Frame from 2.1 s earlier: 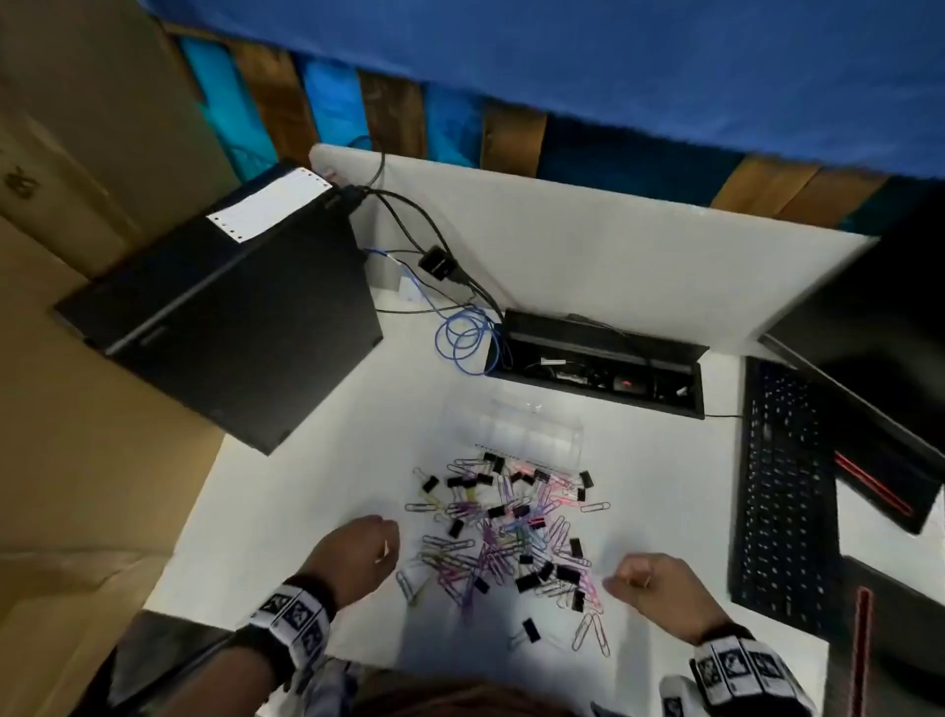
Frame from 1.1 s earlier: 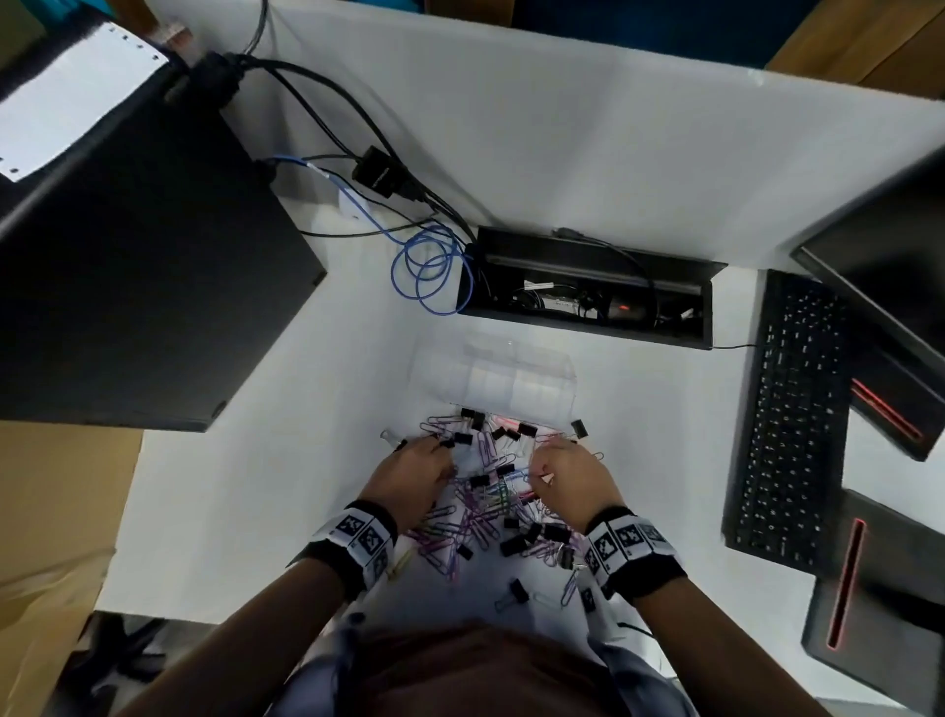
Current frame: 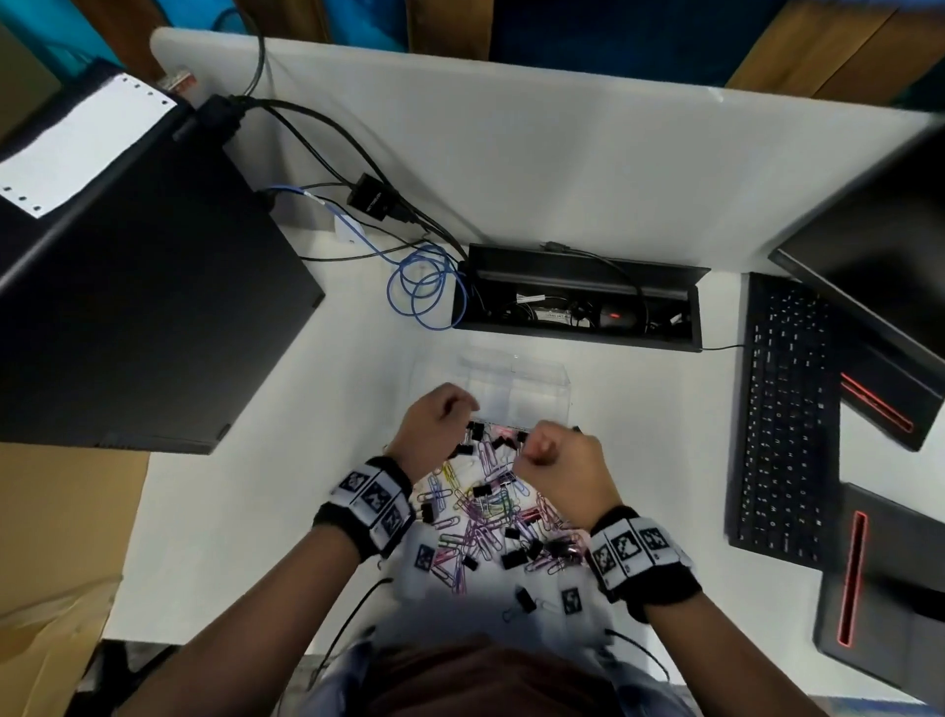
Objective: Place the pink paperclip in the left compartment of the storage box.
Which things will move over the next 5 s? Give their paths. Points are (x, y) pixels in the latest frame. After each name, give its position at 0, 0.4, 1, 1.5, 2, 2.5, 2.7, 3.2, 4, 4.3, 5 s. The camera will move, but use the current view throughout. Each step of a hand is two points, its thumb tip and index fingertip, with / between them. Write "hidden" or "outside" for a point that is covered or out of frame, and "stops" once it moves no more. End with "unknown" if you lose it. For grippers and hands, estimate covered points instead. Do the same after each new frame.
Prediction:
left hand: (461, 405)/(476, 412) (453, 404)/(463, 388) (451, 431)/(443, 421) (444, 522)/(449, 504) (454, 437)/(447, 443) (444, 517)/(438, 509) (433, 526)/(440, 521) (429, 505)/(438, 501) (451, 441)/(444, 457) (446, 413)/(444, 397) (414, 514)/(408, 515)
right hand: (522, 467)/(532, 467) (518, 429)/(514, 429) (534, 504)/(548, 505) (532, 508)/(544, 512) (506, 421)/(501, 410) (512, 490)/(514, 488) (520, 519)/(525, 514) (531, 499)/(514, 499) (510, 433)/(492, 436) (510, 431)/(489, 404) (532, 511)/(524, 501)

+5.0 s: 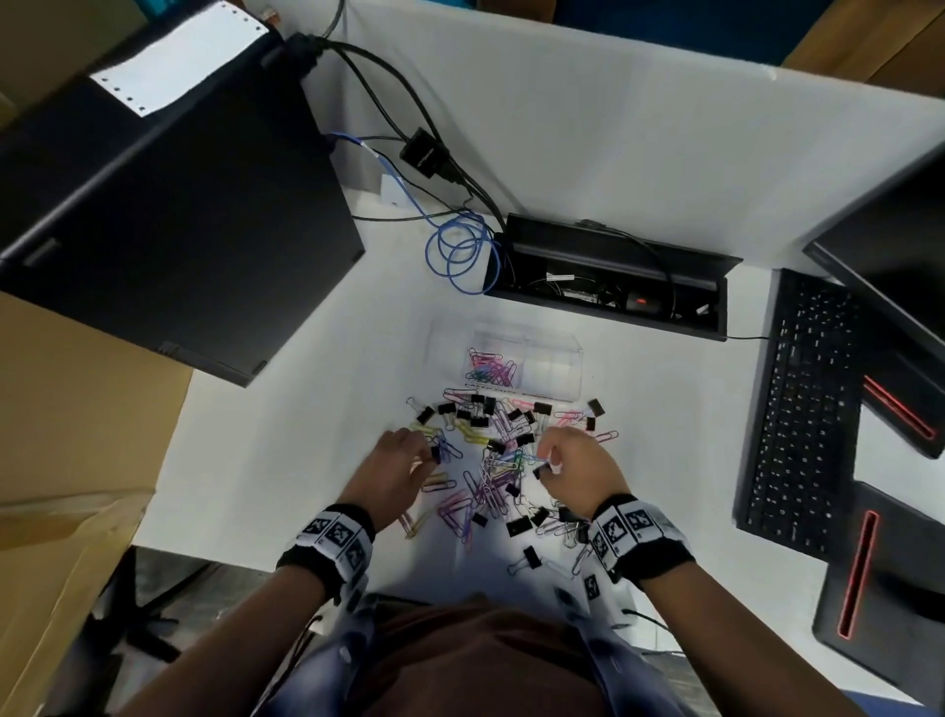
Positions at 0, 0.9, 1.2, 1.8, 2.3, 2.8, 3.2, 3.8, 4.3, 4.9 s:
yellow paperclip: (418, 525) (418, 525) (418, 525) (418, 525) (418, 525) (407, 514) (408, 484) hidden hidden hidden
left hand: (434, 460)/(428, 461) (401, 444)/(394, 451) (425, 405)/(419, 419) (453, 341)/(476, 351) (406, 509)/(409, 485) (383, 532)/(378, 526) (398, 496)/(406, 482) (394, 468)/(400, 465) (483, 357)/(478, 347) (416, 448)/(409, 443)
right hand: (546, 471)/(539, 460) (464, 477)/(462, 474) (485, 470)/(488, 473) (514, 380)/(510, 375) (496, 507)/(483, 476) (500, 474)/(479, 464) (474, 445)/(475, 442) (487, 455)/(479, 456) (501, 357)/(500, 345) (524, 449)/(514, 440)

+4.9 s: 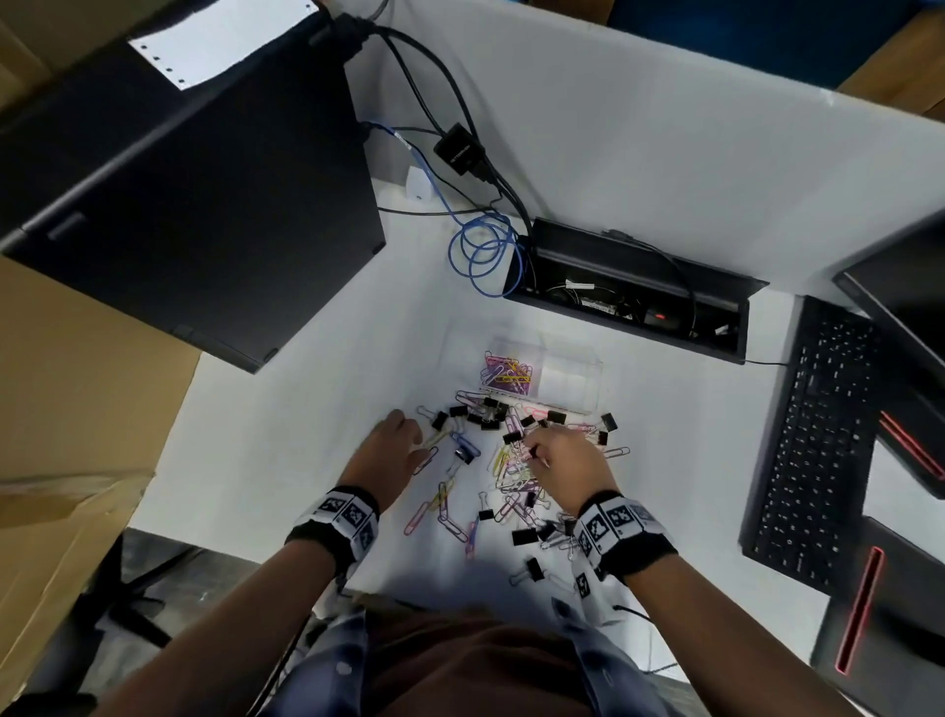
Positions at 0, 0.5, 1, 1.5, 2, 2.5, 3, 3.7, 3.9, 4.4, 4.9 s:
left hand: (426, 450)/(419, 444) (426, 446)/(426, 445) (409, 470)/(411, 472) (431, 484)/(436, 491) (502, 376)/(508, 363) (430, 481)/(448, 450) (437, 438)/(461, 414) (412, 463)/(431, 436) (427, 425)/(434, 418) (482, 393)/(477, 390) (483, 455)/(496, 428)
right hand: (535, 459)/(526, 449) (523, 466)/(516, 471) (509, 474)/(506, 471) (499, 468)/(506, 473) (521, 370)/(525, 367) (526, 465)/(516, 447) (514, 451)/(502, 439) (521, 440)/(523, 448) (526, 433)/(523, 436) (522, 386)/(518, 382) (582, 438)/(576, 433)

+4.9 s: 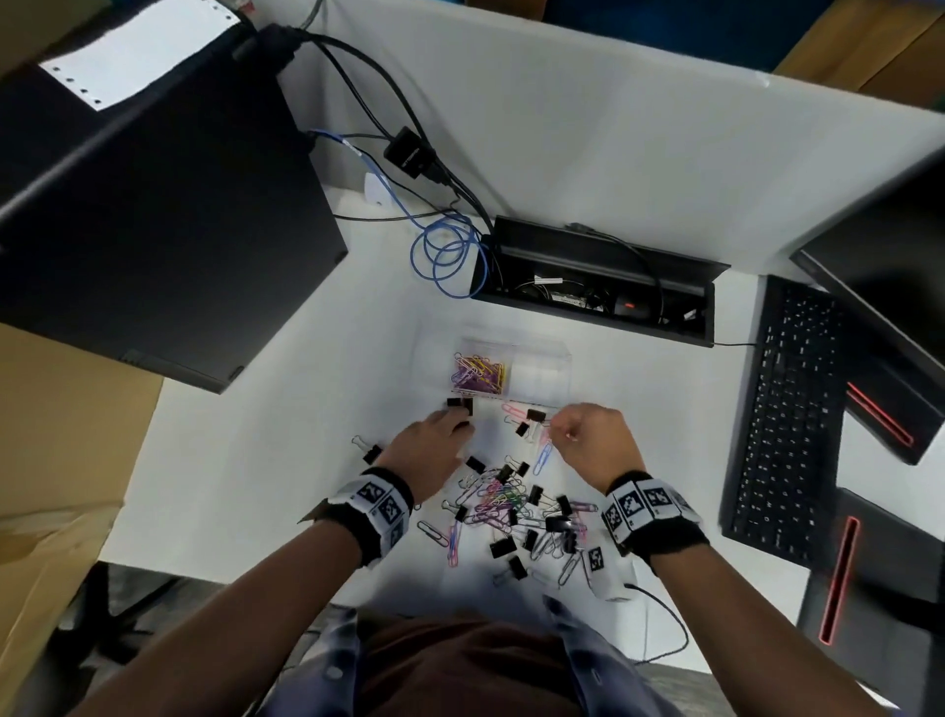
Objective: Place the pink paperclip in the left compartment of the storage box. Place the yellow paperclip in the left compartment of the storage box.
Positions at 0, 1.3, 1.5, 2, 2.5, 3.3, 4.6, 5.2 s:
left hand: (458, 458)/(470, 430) (506, 445)/(504, 446) (476, 440)/(476, 441) (458, 446)/(464, 443) (476, 424)/(470, 413) (465, 390)/(464, 398) (406, 506)/(401, 505) (379, 477)/(370, 481)
right hand: (555, 433)/(549, 429) (581, 462)/(575, 466) (576, 459)/(559, 450) (554, 483)/(559, 478) (556, 450)/(542, 444) (505, 430)/(508, 439) (506, 462)/(492, 459) (493, 476)/(491, 476)

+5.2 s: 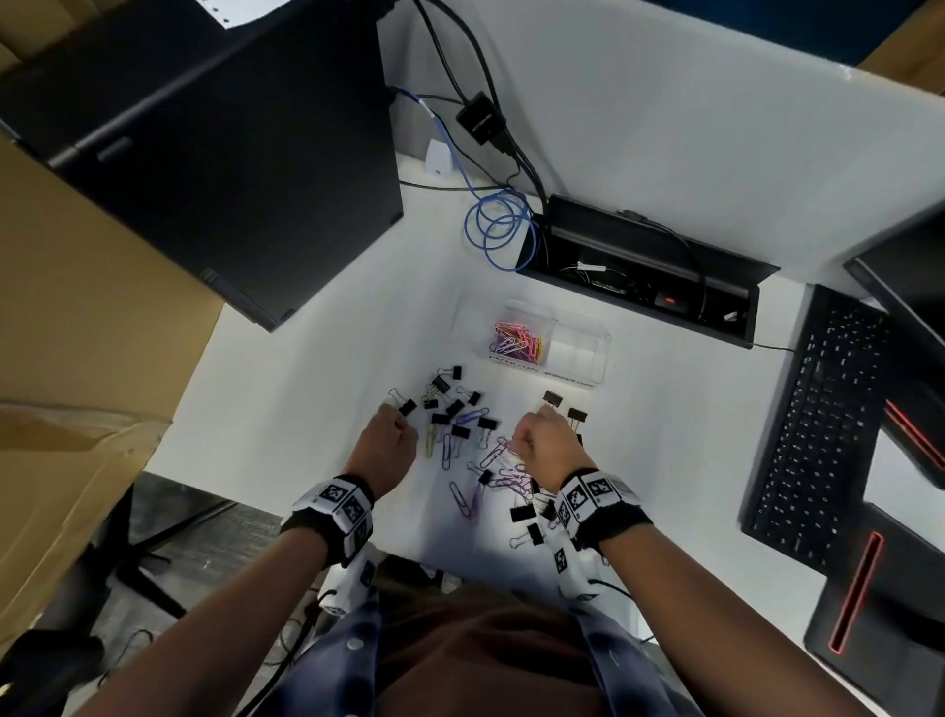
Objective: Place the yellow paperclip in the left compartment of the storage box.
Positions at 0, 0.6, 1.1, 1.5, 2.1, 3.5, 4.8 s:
left hand: (412, 427)/(403, 431) (419, 445)/(409, 444) (457, 450)/(438, 451) (444, 452)/(439, 439) (482, 386)/(467, 390) (453, 436)/(444, 431) (481, 379)/(477, 383)
right hand: (520, 444)/(518, 444) (534, 416)/(518, 414) (512, 454)/(518, 451) (529, 437)/(532, 438) (536, 382)/(539, 384) (523, 440)/(515, 443) (541, 393)/(532, 390)

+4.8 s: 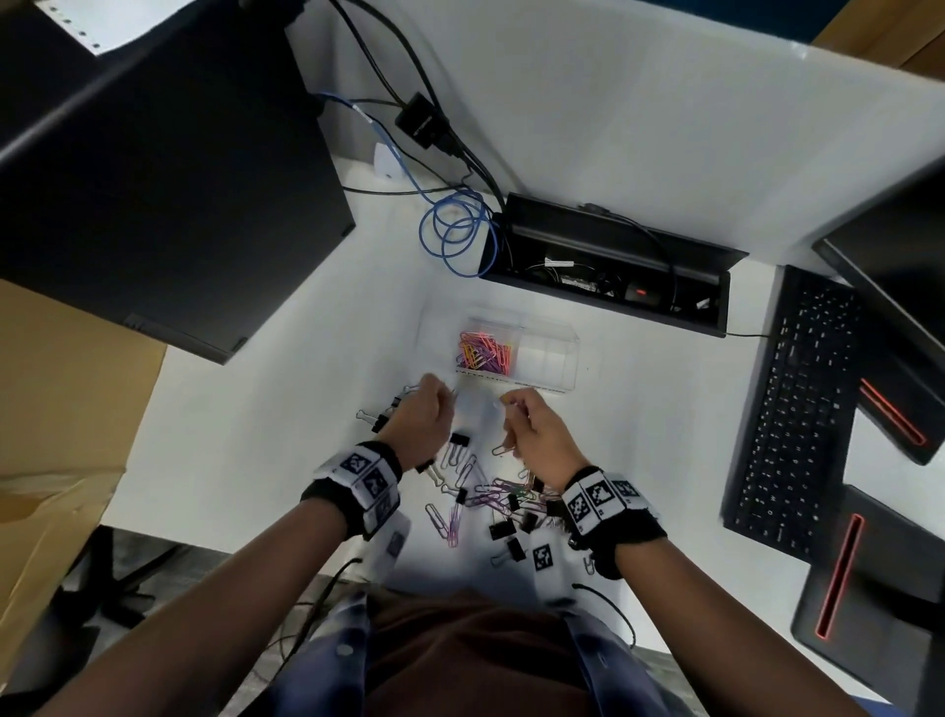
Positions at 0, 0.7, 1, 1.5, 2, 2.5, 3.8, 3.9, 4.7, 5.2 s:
left hand: (447, 398)/(444, 402) (419, 431)/(421, 432) (426, 480)/(429, 473) (441, 507)/(449, 488) (418, 568)/(419, 530) (402, 516)/(407, 504) (465, 509)/(485, 480) (461, 512)/(488, 470) (482, 497)/(476, 477) (459, 472)/(461, 465)
right hand: (511, 407)/(501, 404) (505, 438)/(500, 425) (506, 470)/(504, 468) (508, 478)/(507, 457) (510, 474)/(505, 463) (527, 467)/(524, 465) (501, 458)/(515, 462) (508, 494)/(512, 472) (506, 452)/(509, 459) (523, 454)/(503, 446)

